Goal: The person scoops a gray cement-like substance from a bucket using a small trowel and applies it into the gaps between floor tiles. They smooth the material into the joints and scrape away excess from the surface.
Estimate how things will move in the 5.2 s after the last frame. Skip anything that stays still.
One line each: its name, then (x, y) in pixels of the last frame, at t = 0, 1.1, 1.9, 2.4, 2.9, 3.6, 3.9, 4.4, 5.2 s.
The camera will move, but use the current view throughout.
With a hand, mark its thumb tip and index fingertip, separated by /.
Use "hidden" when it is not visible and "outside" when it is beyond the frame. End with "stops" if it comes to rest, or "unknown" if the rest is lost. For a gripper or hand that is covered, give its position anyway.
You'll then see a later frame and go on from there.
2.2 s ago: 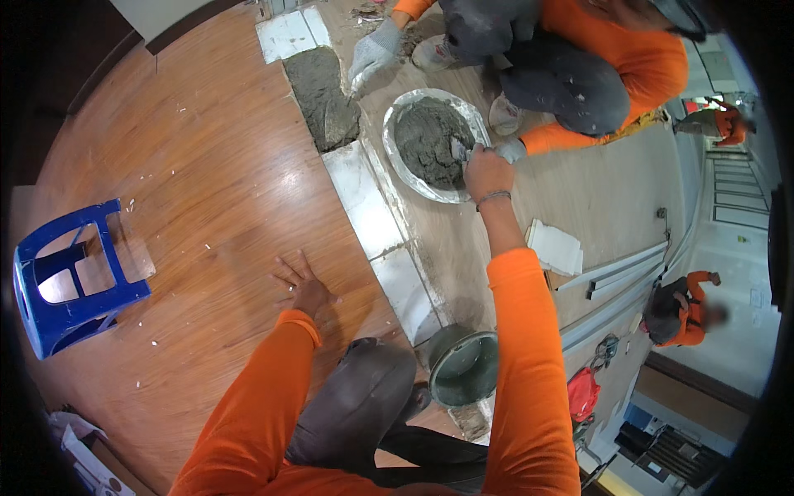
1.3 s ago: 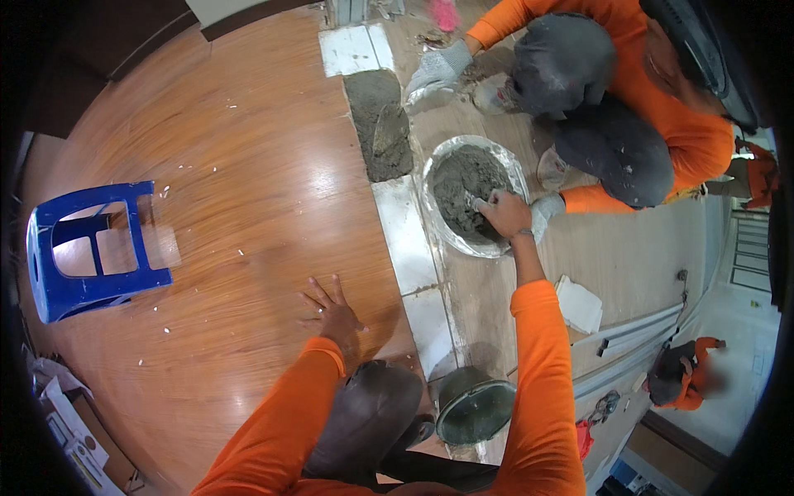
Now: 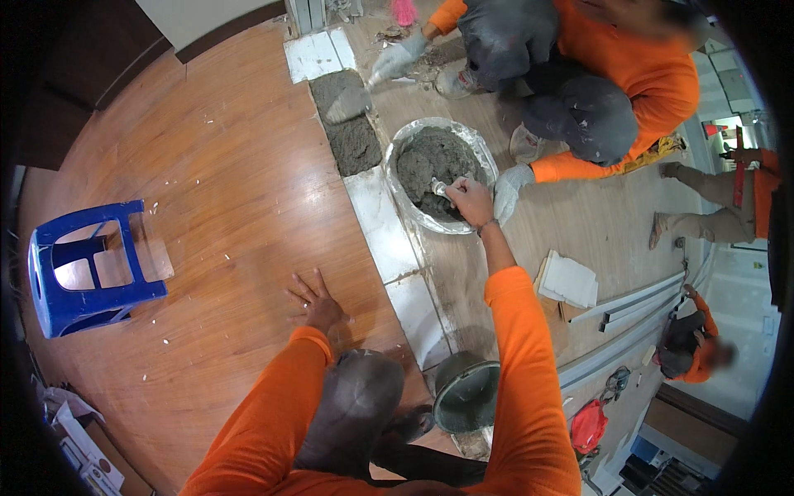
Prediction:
small metal trowel: (438, 187) (451, 154) (463, 187) (534, 305) (486, 466) (464, 448) (468, 461) (477, 462) (476, 461)
left hand: (354, 318)/(315, 270) (343, 295)/(306, 250) (349, 311)/(313, 273) (343, 305)/(309, 260) (323, 280)/(314, 280) (484, 436)/(491, 429) (449, 464)/(455, 454) (456, 450)/(463, 440) (457, 450)/(459, 441)
right hand: (446, 189)/(452, 196) (463, 171)/(460, 177) (469, 204)/(467, 205) (538, 328)/(535, 322) (481, 475)/(478, 474) (458, 455)/(456, 450) (462, 464)/(463, 466) (479, 466)/(478, 464) (474, 466)/(477, 463)

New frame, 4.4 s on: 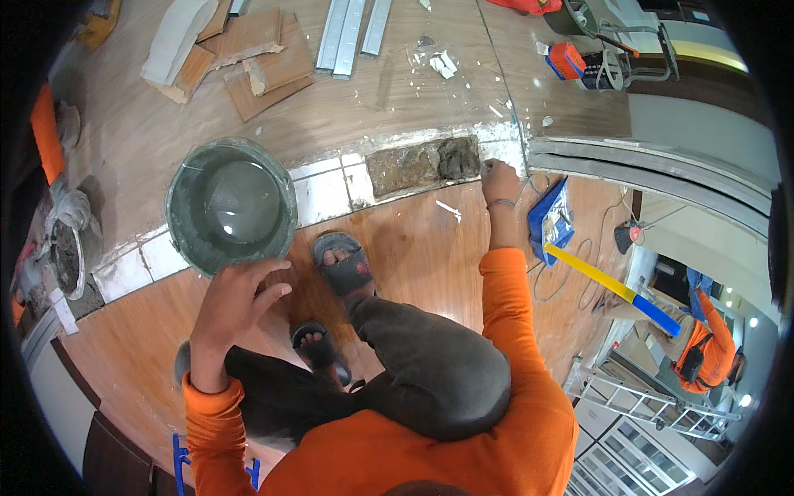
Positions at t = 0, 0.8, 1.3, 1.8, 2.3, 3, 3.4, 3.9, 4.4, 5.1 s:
small metal trowel: (480, 167) (477, 169) (465, 169) (450, 177) (422, 186) (380, 165) (364, 177) (358, 180) (357, 181) (310, 232)
white-stained bucket of cement: (71, 254) (71, 254) (71, 254) (71, 254) (71, 254) (71, 254) (71, 254) (71, 254) (135, 214) (274, 234)
green bucket of water: (231, 208) (231, 208) (231, 208) (231, 208) (205, 238) (174, 348) (184, 368) (164, 378) stops
left hand: (285, 288)/(282, 263) (287, 285)/(286, 267) (280, 281)/(279, 266) (183, 225)/(162, 228) (177, 244)/(179, 235) (188, 382)/(193, 369) (199, 400)/(207, 385) (102, 236)/(121, 233) (130, 264)/(126, 259) (250, 255)/(241, 240)
right hand: (488, 168)/(487, 167) (483, 176)/(482, 169) (464, 171)/(468, 163) (446, 184)/(455, 176) (424, 193)/(423, 185) (390, 180)/(396, 167) (376, 190)/(381, 176) (374, 194)/(378, 181) (377, 197)/(376, 183) (318, 242)/(321, 231)

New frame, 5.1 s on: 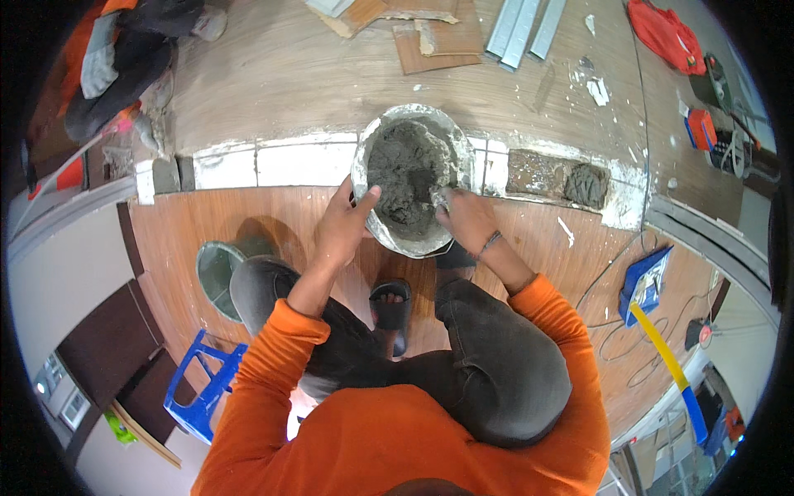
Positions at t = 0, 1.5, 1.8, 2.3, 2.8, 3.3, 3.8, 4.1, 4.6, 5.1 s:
small metal trowel: (437, 196) (514, 197) (572, 207) (560, 201) (499, 186) (442, 133) (441, 195) (484, 171) (464, 182) (430, 202)
white-stained bucket of cement: (412, 180) (412, 172) (415, 173) (419, 171) (402, 173) (407, 179) (403, 174) (407, 172) (414, 169) (431, 177)
left hand: (378, 190)/(372, 175) (357, 175)/(352, 165) (359, 176)/(352, 163) (369, 178)/(357, 162) (384, 197)/(358, 165) (392, 205)/(369, 157) (390, 179)/(366, 151) (402, 172)/(380, 142) (396, 167)/(378, 147) (402, 181)/(386, 165)
right hand: (442, 208)/(448, 200) (517, 218)/(524, 204) (564, 216)/(578, 213) (561, 212)/(566, 204) (514, 206)/(520, 188) (458, 154)/(447, 136) (447, 212)/(440, 190) (487, 190)/(483, 166) (465, 200)/(465, 181) (437, 211)/(435, 203)

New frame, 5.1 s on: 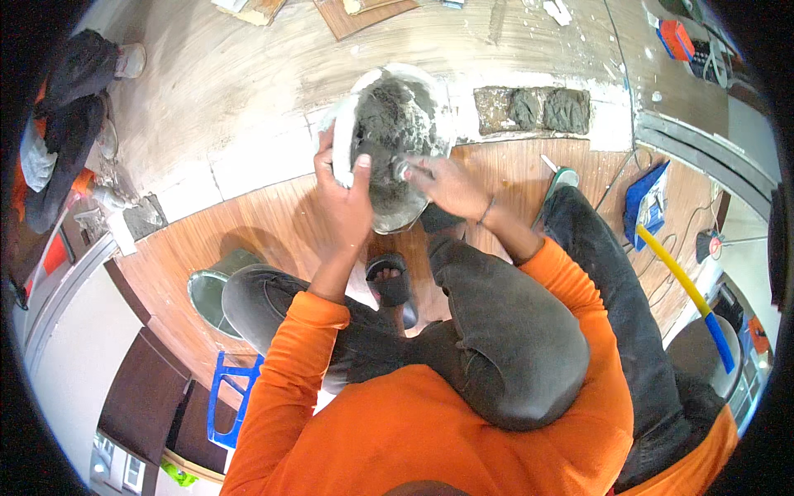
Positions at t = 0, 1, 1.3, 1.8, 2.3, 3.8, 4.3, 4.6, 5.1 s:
small metal trowel: (402, 167) (396, 169) (452, 141) (519, 138) (487, 122) (377, 158) (469, 147) (544, 139) (538, 146)
white-stained bucket of cement: (388, 148) (379, 138) (371, 131) (372, 132) (375, 133) (387, 140) (375, 133) (380, 131) (390, 129)
left hand: (363, 156)/(342, 142) (331, 138)/(322, 133) (305, 134)/(311, 137) (312, 134)/(312, 137) (322, 127)/(307, 112) (330, 138)/(322, 118) (303, 129)/(304, 116) (311, 125)/(305, 115) (327, 121)/(319, 111)
right hand: (411, 176)/(408, 167) (410, 177)/(404, 161) (468, 159)/(465, 139) (515, 156)/(526, 141) (495, 141)/(497, 119) (385, 164)/(380, 156) (481, 161)/(477, 148) (539, 148)/(548, 137) (533, 154)/(539, 145)

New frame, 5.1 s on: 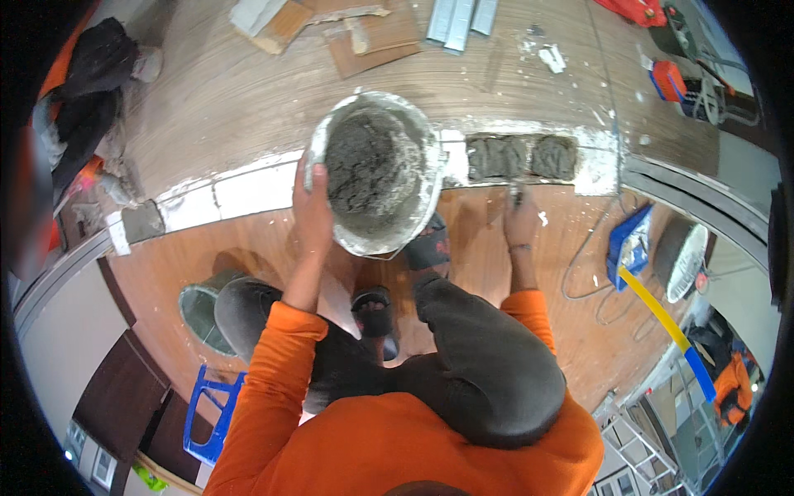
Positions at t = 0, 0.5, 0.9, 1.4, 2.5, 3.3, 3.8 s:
small metal trowel: (516, 186) (364, 144) (389, 187) (377, 186) (377, 211) (424, 202) (536, 187)
white-stained bucket of cement: (373, 172) (376, 175) (380, 182) (379, 185) (384, 189) (389, 176) (385, 172)
left hand: (316, 164)/(310, 152) (337, 163)/(326, 148) (348, 166)/(335, 145) (339, 166)/(327, 147) (352, 183)/(343, 156) (344, 159)/(332, 146) (335, 154)/(327, 142)
right hand: (511, 194)/(517, 185) (391, 164)/(376, 147) (398, 194)/(396, 188) (388, 200)/(385, 193) (384, 207)/(378, 209) (442, 207)/(424, 200) (530, 195)/(536, 187)

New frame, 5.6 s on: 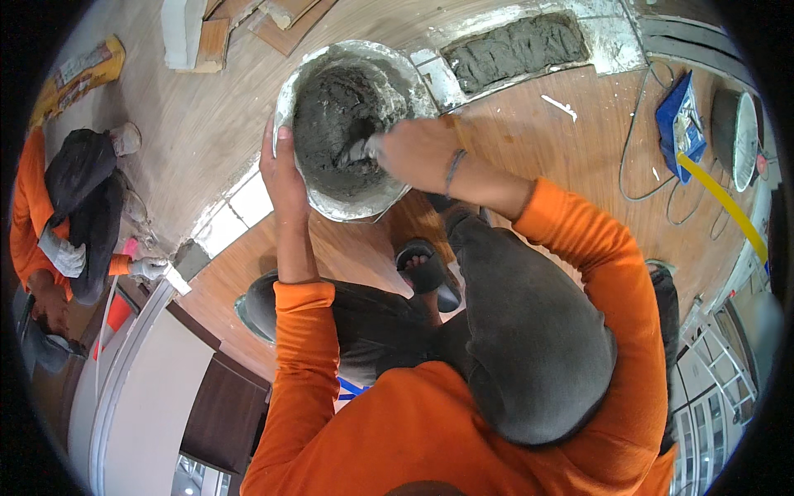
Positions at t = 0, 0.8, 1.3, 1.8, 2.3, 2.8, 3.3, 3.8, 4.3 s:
small metal trowel: (370, 146) (360, 110) (388, 95) (400, 164) (417, 160) (441, 123) (561, 78) (523, 79) (528, 71)
left hand: (282, 124)/(282, 110) (309, 138)/(298, 123) (328, 131)/(314, 109) (364, 137)/(341, 99) (370, 125)/(341, 98) (279, 125)/(282, 118) stops
right hand: (385, 157)/(381, 150) (384, 134)/(381, 127) (410, 106)/(400, 88) (398, 153)/(398, 148) (411, 148)/(402, 145) (455, 138)/(444, 117) (553, 93)/(563, 72) (527, 98)/(531, 78) (526, 93)/(529, 71)

